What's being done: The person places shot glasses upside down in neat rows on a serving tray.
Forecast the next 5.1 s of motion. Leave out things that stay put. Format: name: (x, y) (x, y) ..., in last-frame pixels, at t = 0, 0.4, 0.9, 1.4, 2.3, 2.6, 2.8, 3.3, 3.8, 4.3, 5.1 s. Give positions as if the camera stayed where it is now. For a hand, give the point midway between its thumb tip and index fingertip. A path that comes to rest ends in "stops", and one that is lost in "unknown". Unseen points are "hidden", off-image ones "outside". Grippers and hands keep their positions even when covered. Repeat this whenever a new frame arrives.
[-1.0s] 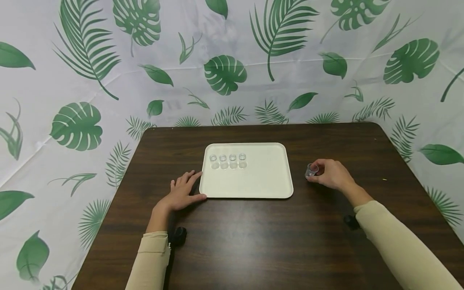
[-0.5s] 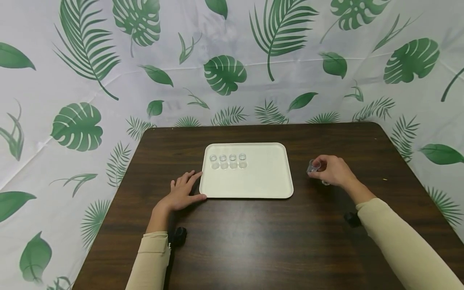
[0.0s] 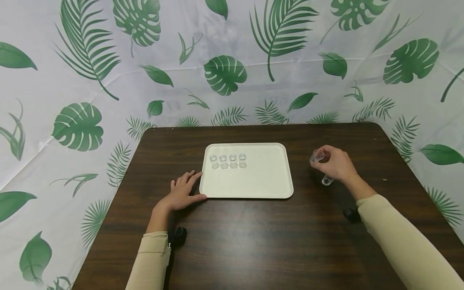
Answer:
clear shot glass: (317, 157) (307, 153) (291, 156) (279, 160) (265, 161) (262, 161) (259, 162) (254, 161) stops
right hand: (316, 160) (309, 157) (294, 157) (282, 158) (265, 159) (263, 158) (261, 158) (256, 157) (254, 157) (262, 156) (294, 160)

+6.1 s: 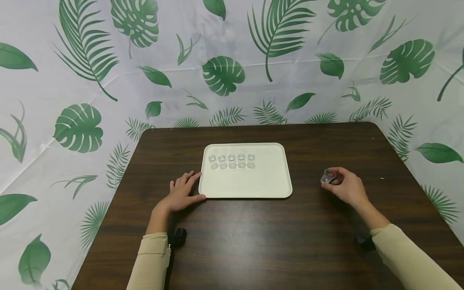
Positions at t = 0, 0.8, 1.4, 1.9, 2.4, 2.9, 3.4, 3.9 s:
clear shot glass: (328, 176) (331, 172) (321, 161) (299, 160) (281, 159) (269, 159) (264, 161) (263, 161)
right hand: (328, 177) (331, 175) (324, 164) (304, 161) (283, 158) (271, 158) (266, 159) (264, 159)

